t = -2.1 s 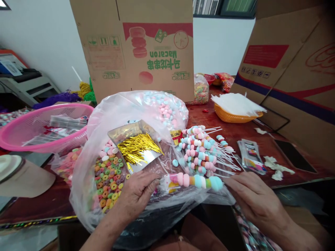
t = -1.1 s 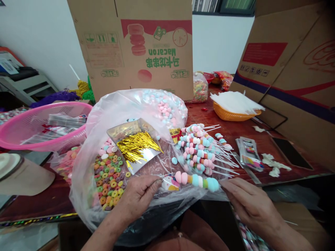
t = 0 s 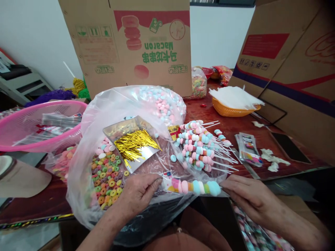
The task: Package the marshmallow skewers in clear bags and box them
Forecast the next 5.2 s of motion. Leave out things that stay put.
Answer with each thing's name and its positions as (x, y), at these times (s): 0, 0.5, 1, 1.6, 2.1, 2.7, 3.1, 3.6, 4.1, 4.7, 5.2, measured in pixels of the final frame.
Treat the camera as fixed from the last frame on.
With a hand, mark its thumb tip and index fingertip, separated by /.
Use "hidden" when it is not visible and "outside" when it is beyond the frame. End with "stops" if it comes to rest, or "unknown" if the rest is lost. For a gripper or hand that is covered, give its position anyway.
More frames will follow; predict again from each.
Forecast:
pastel marshmallow skewer: (196, 188) (183, 191) (178, 192) (171, 192) (163, 189) (152, 184) (146, 171) (151, 162) (159, 185) (157, 209) (156, 216)
clear printed candy bag: (167, 185) (172, 192) (172, 192) (172, 192) (164, 189) (154, 185) (146, 171) (151, 162) (159, 185) (157, 209) (156, 216)
left hand: (161, 183)/(162, 188) (181, 205)/(174, 193) (191, 215)/(193, 175) (177, 207)/(174, 195) (182, 197)/(185, 188) (133, 155)/(138, 161) (160, 168)/(164, 181) (169, 171)/(178, 178) (145, 188)/(146, 168) (165, 186)/(168, 193) (169, 190)/(167, 203)
right hand: (229, 190)/(216, 189) (212, 188)/(202, 191) (190, 199)/(186, 199) (193, 188)/(189, 195) (185, 190)/(186, 200) (176, 200)/(175, 208) (166, 194)/(166, 207) (167, 190)/(165, 197) (179, 185)/(184, 201) (174, 174)/(171, 171) (168, 177)/(171, 189)

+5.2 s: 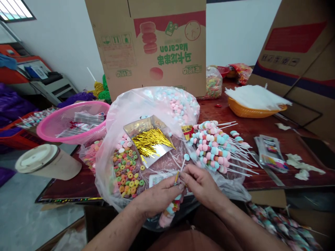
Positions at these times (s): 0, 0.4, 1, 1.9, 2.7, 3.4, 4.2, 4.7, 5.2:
pastel marshmallow skewer: (173, 206) (161, 217) (146, 181) (148, 186) (158, 205) (159, 211) (168, 205) (170, 201) (158, 180)
clear printed candy bag: (173, 206) (161, 217) (146, 181) (148, 186) (158, 205) (159, 211) (168, 205) (170, 201) (158, 180)
gold twist tie: hidden hidden hidden (152, 164) (159, 181) (167, 189) (176, 196) (171, 183) (157, 195)
left hand: (186, 184)/(183, 195) (185, 203)/(182, 211) (154, 179)/(157, 177) (154, 166)/(155, 168) (165, 188)/(169, 185) (167, 192)/(169, 172) (177, 196)/(162, 163) (172, 180)/(171, 180) (134, 163)/(158, 166)
right hand: (184, 172)/(186, 183) (186, 198)/(177, 196) (166, 146)/(167, 152) (157, 168)/(162, 175) (162, 190)/(160, 197) (164, 196)/(165, 199) (175, 198)/(170, 200) (174, 185)/(172, 192) (172, 187)/(173, 196)

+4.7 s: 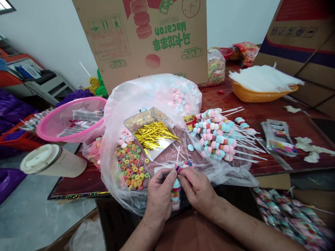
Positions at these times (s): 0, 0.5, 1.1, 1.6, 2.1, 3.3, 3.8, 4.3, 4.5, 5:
pastel marshmallow skewer: (176, 192) (163, 172) (170, 175) hidden hidden hidden hidden hidden hidden hidden
clear printed candy bag: (176, 192) (163, 172) (170, 175) hidden hidden hidden hidden hidden hidden hidden
gold twist tie: (176, 174) (163, 188) hidden hidden hidden hidden hidden hidden hidden hidden
clear printed candy bag: hidden hidden hidden hidden hidden (182, 161) (184, 154) (192, 162) (196, 165) (202, 165)
left hand: (177, 172)/(176, 172) (136, 158)/(162, 159) (169, 178)/(166, 165) (193, 188)/(197, 183) (183, 164)/(174, 160) (176, 163)/(178, 166) (178, 156)/(177, 160) (191, 167)/(188, 167) (188, 170)/(189, 166) (193, 166)/(193, 172)
right hand: (179, 176)/(178, 183) (178, 179)/(179, 188) (175, 172)/(179, 181) (210, 186)/(209, 184) outside (195, 158)/(191, 153) (187, 155)/(187, 156) (196, 159)/(203, 167) (201, 160)/(205, 165) (221, 148)/(225, 166)

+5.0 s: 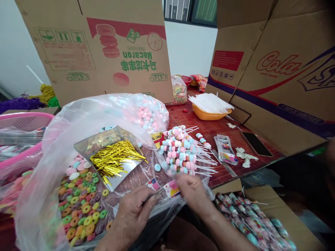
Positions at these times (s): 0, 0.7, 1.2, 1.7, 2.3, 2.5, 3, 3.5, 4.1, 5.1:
pastel marshmallow skewer: hidden (178, 174) (182, 178) (182, 176) (181, 186) (181, 189) (178, 194) (171, 202) (154, 206) (139, 213)
clear printed candy bag: (165, 192) (145, 192) (147, 192) (149, 189) (150, 192) (152, 192) (163, 199) (168, 203) (155, 206) (143, 209)
left hand: (155, 196)/(156, 202) (133, 191)/(141, 187) (135, 191)/(141, 196) (137, 189)/(141, 204) (143, 190)/(140, 207) (144, 190)/(143, 203) (159, 200)/(160, 194) (182, 226)/(178, 199) (164, 216)/(165, 204) (144, 214)/(142, 229)
right hand: (180, 171)/(186, 189) (211, 177)/(200, 174) (214, 183)/(202, 179) (214, 185)/(203, 179) (215, 186)/(201, 183) (211, 189)/(198, 187) (208, 190)/(197, 193) (192, 199)/(186, 205) (176, 199)/(168, 203) (158, 196)/(157, 201)

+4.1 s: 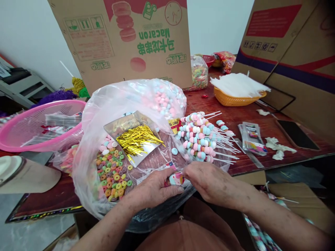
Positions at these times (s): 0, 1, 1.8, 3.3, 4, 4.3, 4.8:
pastel marshmallow skewer: (173, 181) (160, 184) (137, 218) (129, 190) (137, 195) (136, 196) (145, 201)
clear printed candy bag: (174, 181) (163, 181) (137, 218) (129, 190) (137, 195) (136, 196) (145, 201)
gold twist tie: hidden hidden hidden (147, 150) (139, 173) (139, 171) (148, 177)
left hand: (182, 190)/(182, 181) (164, 185)/(162, 197) (157, 197)/(152, 212) (134, 167)/(134, 169) (142, 173)/(148, 170) (138, 172)/(147, 176) (149, 180)/(153, 184)
right hand: (194, 177)/(186, 180) (177, 172)/(176, 177) (160, 191)/(147, 191) (150, 158)/(149, 158) (141, 174)/(133, 158) (143, 175)/(136, 156) (150, 175)/(152, 164)

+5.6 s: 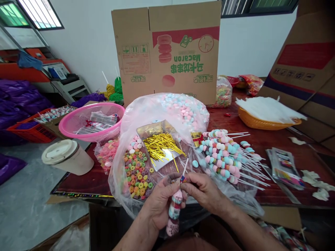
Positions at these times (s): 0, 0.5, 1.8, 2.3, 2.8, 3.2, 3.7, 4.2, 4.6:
pastel marshmallow skewer: (175, 209) (179, 211) (198, 196) (229, 204) hidden hidden hidden hidden hidden
clear printed candy bag: (175, 209) (179, 211) (198, 196) (229, 204) hidden hidden hidden hidden hidden
clear printed candy bag: hidden hidden (214, 176) (199, 177) (188, 178) (186, 175) (196, 176) (211, 177) (209, 176)
left hand: (183, 183)/(181, 179) (185, 175)/(184, 180) unknown
right hand: (181, 185)/(183, 196) (187, 185)/(183, 191) (202, 193)/(202, 195) (262, 240)/(258, 238) (268, 237)/(258, 225) (192, 176)/(190, 178) (200, 174)/(202, 181) (219, 175)/(225, 190) (222, 172)/(230, 189)

